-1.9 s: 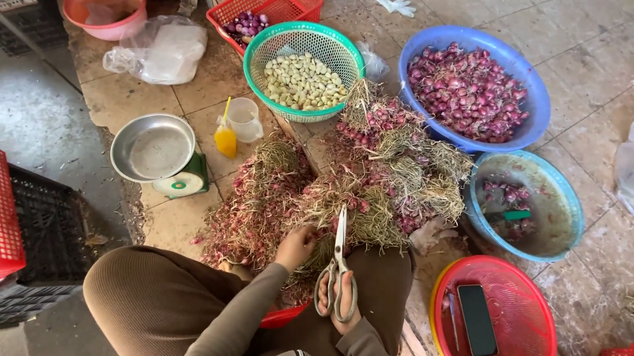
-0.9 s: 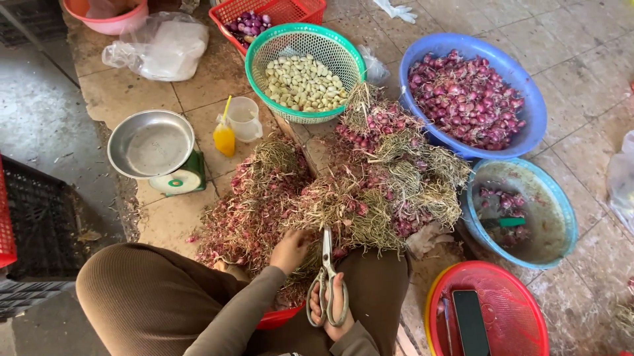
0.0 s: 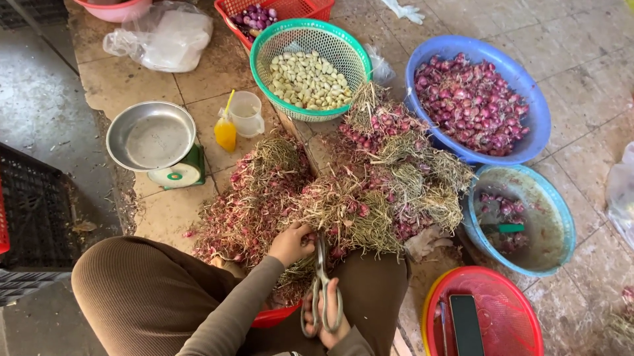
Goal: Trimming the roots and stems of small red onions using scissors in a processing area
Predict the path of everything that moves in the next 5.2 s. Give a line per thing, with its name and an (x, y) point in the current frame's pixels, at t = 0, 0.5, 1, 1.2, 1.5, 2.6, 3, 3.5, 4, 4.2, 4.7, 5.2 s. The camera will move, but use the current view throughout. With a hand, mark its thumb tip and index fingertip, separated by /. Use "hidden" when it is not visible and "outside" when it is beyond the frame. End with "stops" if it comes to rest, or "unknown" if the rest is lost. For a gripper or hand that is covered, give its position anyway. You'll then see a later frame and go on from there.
grey-handled scissors: (322, 279) (324, 274) (315, 284) (314, 279) (317, 278) (337, 263) (341, 270) (328, 280) (333, 272) (333, 272) (331, 277) (332, 271)
handful of small red onions: hidden hidden hidden hidden hidden hidden hidden hidden hidden hidden (321, 234) (294, 259)
left hand: (313, 244)/(312, 236) (290, 223)/(292, 225) (307, 237)/(301, 234) (309, 240)/(304, 236) (304, 241)/(308, 241) (311, 240)/(318, 235) (326, 236)/(324, 235) (317, 235)/(318, 230) (332, 234)/(323, 228) (331, 236)/(325, 231) (329, 241)/(326, 234) (308, 241)/(312, 238)
right hand: (337, 278)/(308, 299) (340, 275)/(312, 296) (332, 281)/(303, 307) (330, 277)/(302, 301) (331, 276)/(305, 299) (352, 270)/(322, 284) (359, 278)/(325, 288) (350, 280)/(315, 300) (352, 271)/(316, 290) (352, 272)/(315, 289) (350, 278)/(314, 294) (350, 271)/(318, 289)

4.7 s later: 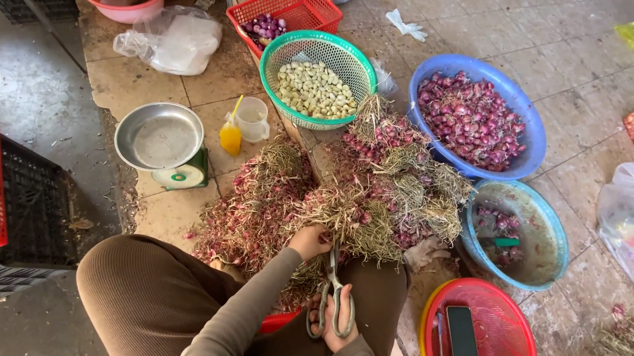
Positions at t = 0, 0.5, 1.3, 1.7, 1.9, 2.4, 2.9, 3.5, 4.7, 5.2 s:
grey-handled scissors: (332, 282) (333, 276) (331, 293) (367, 302) (353, 299) (318, 285) (355, 281) (326, 288) (313, 283) (312, 286)
handful of small red onions: (323, 238) (296, 262) hidden hidden hidden hidden hidden hidden hidden hidden
left hand: (331, 246)/(328, 239) (311, 245)/(315, 242) (441, 163)/(435, 154) (341, 262)/(347, 253) (336, 263)/(344, 251) (302, 233)/(303, 238) (338, 254)/(337, 253) (319, 232)/(316, 227) (292, 243)/(286, 237) (279, 260)/(273, 251)
right hand: (351, 283)/(314, 298) (351, 276)/(318, 293) (348, 302)/(317, 318) (371, 318)/(342, 313) (363, 315)/(331, 315) (332, 291)/(301, 303) (356, 306)/(332, 295) (345, 296)/(307, 308) (331, 281)/(302, 305) (331, 279)/(301, 306)

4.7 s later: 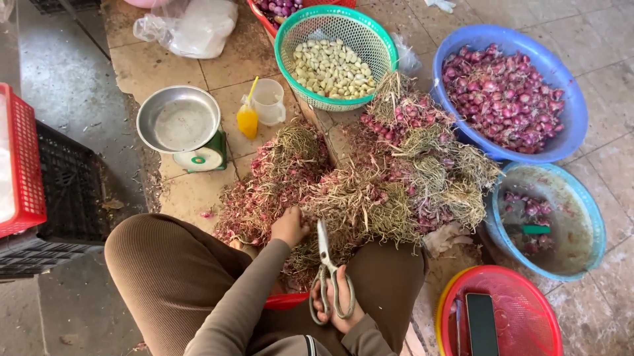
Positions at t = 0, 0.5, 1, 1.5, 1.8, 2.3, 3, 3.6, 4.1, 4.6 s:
grey-handled scissors: (327, 266) (326, 268) (325, 266) (324, 263) (307, 264) (301, 260) (304, 254) (325, 244) (325, 241) (325, 238)
handful of small red onions: hidden hidden hidden hidden hidden hidden hidden (277, 244) (267, 233) hidden
left hand: (307, 227)/(302, 220) (294, 243)/(289, 234) (263, 270)/(262, 257) (276, 247)/(273, 247) (271, 206)/(272, 212) (271, 210)/(267, 217) (290, 220)/(286, 224) (274, 226)/(279, 227) (254, 214)/(260, 221) (268, 228)/(273, 211)
right hand: (345, 264)/(316, 287) (345, 262)/(315, 287) (342, 261)/(315, 285) (338, 261)/(314, 284) (322, 263)/(297, 289) (310, 256)/(286, 273) (317, 252)/(292, 273) (346, 236)/(318, 259) unknown

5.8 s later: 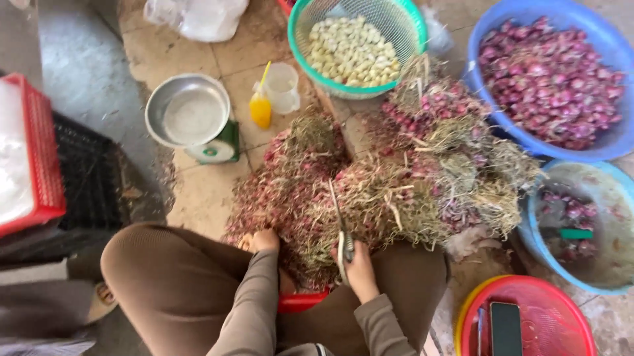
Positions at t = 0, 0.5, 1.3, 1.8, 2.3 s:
grey-handled scissors: (343, 235) (315, 266) (316, 264) (318, 255) (330, 191)
handful of small red onions: hidden (265, 195) (288, 254) (296, 241) (287, 234)
left hand: (267, 236)/(272, 241) (277, 199)/(275, 194) (294, 226)/(298, 230) (297, 213)/(305, 217) (280, 202)/(297, 203)
right hand: (332, 252)/(341, 249) (326, 267)/(306, 291) (326, 274)/(308, 289) (328, 264)/(311, 277) (331, 176)/(322, 187)

